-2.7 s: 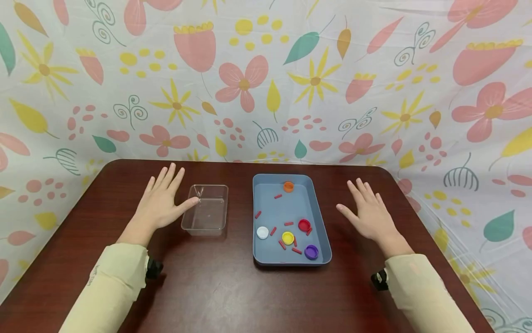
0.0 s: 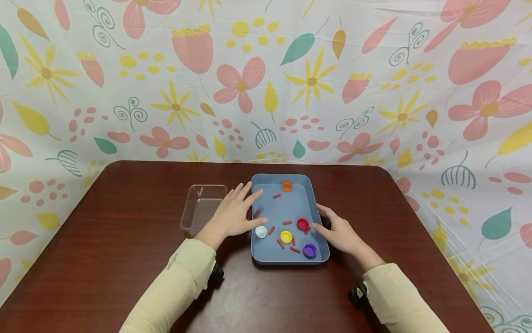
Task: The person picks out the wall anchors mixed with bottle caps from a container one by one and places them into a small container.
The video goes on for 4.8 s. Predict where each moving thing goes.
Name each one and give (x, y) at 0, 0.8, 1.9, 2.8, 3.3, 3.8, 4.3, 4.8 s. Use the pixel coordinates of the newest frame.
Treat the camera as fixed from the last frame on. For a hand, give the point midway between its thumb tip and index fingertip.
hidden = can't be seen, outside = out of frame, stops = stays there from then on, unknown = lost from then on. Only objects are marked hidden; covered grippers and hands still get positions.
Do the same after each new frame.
left hand: (273, 205) (272, 210) (266, 214) (266, 215) (266, 216) (267, 216) (271, 215) (271, 213)

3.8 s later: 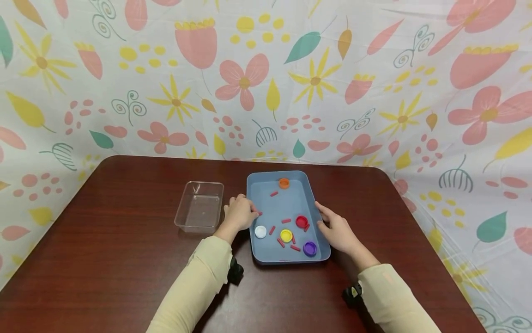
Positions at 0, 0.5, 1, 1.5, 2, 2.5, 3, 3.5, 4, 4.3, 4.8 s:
red wall anchor: (260, 214) (264, 212) (265, 210) (262, 200) (260, 195) (256, 192) (247, 187) (228, 184) (212, 183) (205, 181) (194, 182)
left hand: (267, 215) (271, 214) (271, 213) (269, 203) (266, 196) (263, 193) (253, 189) (235, 187) (219, 185) (212, 184) (204, 183)

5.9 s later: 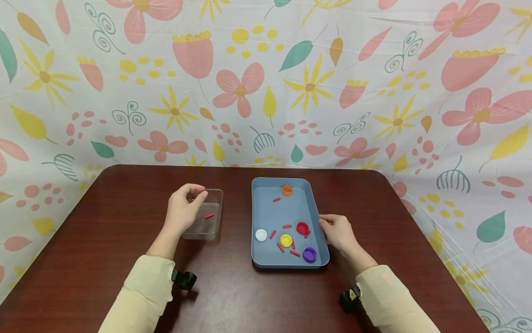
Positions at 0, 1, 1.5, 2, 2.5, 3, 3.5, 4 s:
left hand: (214, 191) (238, 195) (250, 198) (261, 205) (274, 214) (282, 223) (284, 229) (284, 231)

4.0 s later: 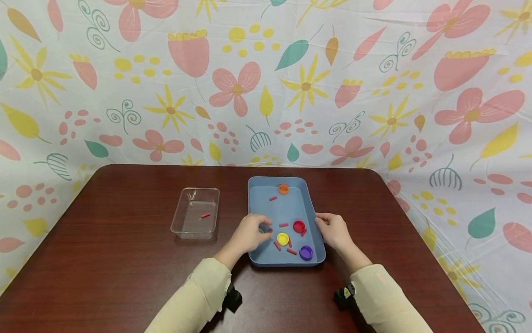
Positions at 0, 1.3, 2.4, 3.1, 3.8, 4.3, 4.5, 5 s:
red wall anchor: (270, 232) (272, 229) (268, 213) (256, 205) (235, 197) (215, 195) (209, 194) (200, 233)
left hand: (281, 229) (279, 233) (275, 216) (263, 208) (242, 201) (222, 200) (216, 199) (210, 199)

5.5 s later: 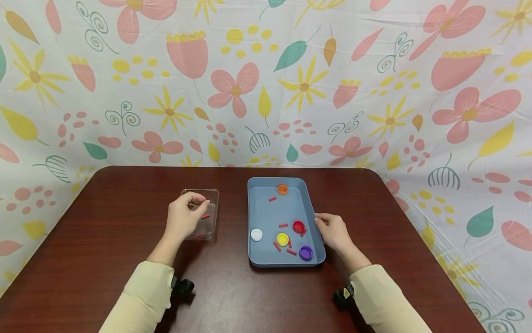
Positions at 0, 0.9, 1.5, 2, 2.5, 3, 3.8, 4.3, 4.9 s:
left hand: (215, 202) (241, 199) (256, 199) (264, 197) (271, 196) (278, 194) (282, 196) (283, 198) (281, 204)

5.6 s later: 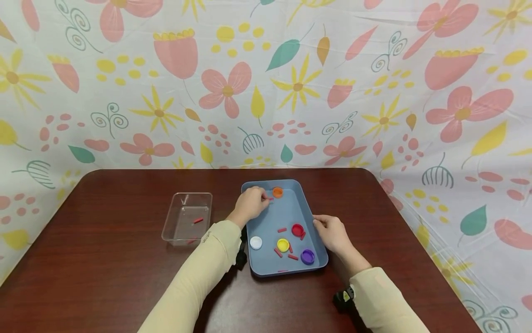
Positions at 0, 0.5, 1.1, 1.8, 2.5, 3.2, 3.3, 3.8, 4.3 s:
red wall anchor: (270, 199) (269, 196) (266, 193) (256, 186) (236, 182) (215, 181) (211, 181) (190, 190) (181, 226)
left hand: (276, 201) (276, 198) (272, 194) (264, 187) (242, 184) (220, 184) (216, 184) (195, 185) (195, 185)

